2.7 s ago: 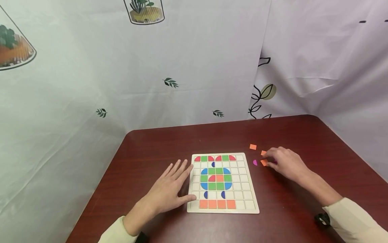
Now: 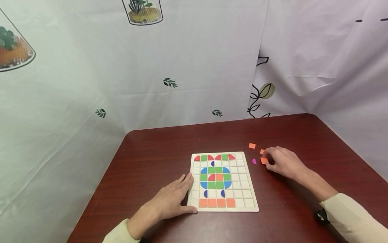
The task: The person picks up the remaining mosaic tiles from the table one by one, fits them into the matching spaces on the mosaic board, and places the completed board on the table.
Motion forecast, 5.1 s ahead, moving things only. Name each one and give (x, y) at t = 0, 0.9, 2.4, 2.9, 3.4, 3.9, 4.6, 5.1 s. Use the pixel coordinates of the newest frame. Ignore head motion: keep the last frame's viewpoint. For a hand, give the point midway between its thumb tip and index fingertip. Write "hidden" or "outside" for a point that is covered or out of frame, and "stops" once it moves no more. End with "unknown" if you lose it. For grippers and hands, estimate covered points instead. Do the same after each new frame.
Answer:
orange square tile: (264, 161) (259, 152) (236, 170) (236, 175) stops
right hand: (265, 162) (260, 155) (235, 172) (234, 178) stops

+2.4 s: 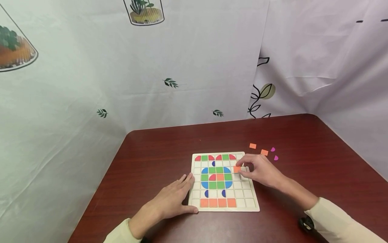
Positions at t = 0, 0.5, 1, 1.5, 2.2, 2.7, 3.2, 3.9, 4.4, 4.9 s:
right hand: (236, 172) (235, 178) (234, 179) (234, 180) (234, 179) (234, 179) (236, 170) (245, 149) (257, 142) (264, 140)

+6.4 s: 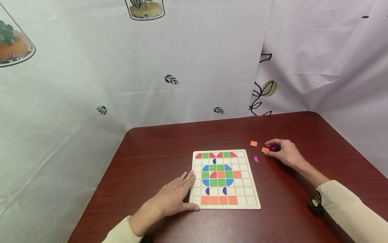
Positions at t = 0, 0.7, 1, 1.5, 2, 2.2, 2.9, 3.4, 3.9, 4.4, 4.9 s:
orange square tile: (266, 150) (265, 150) (264, 151) (261, 152) (258, 150) (258, 148) (255, 148) (250, 151) (246, 157) (244, 164) (244, 166)
right hand: (265, 150) (264, 151) (264, 151) (261, 153) (258, 151) (258, 150) (254, 149) (250, 152) (245, 160) (242, 166) (242, 168)

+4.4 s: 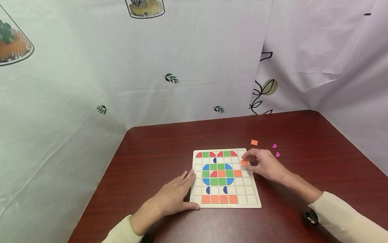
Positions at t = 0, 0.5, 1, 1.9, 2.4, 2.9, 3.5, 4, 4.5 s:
right hand: (243, 165) (242, 167) (242, 168) (241, 168) (242, 164) (246, 151) (252, 139) stops

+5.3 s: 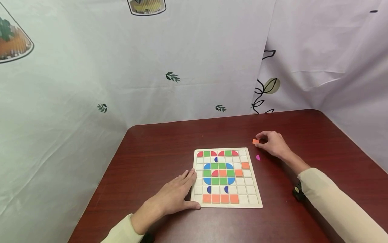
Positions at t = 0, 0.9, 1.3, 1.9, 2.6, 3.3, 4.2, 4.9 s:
orange square tile: (256, 142) (256, 141) (255, 141) (259, 137) (261, 136) (253, 142) (249, 161) (248, 170)
right hand: (256, 142) (256, 142) (256, 141) (259, 138) (261, 137) (253, 144) (249, 162) (246, 173)

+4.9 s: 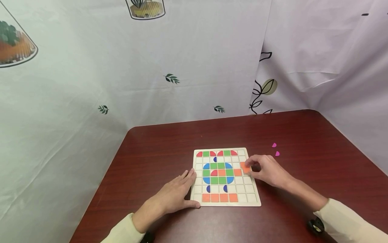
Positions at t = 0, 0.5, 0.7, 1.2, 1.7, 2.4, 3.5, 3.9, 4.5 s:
right hand: (245, 172) (245, 174) (244, 174) (244, 175) (244, 172) (261, 138) (278, 141) (276, 143) (274, 144)

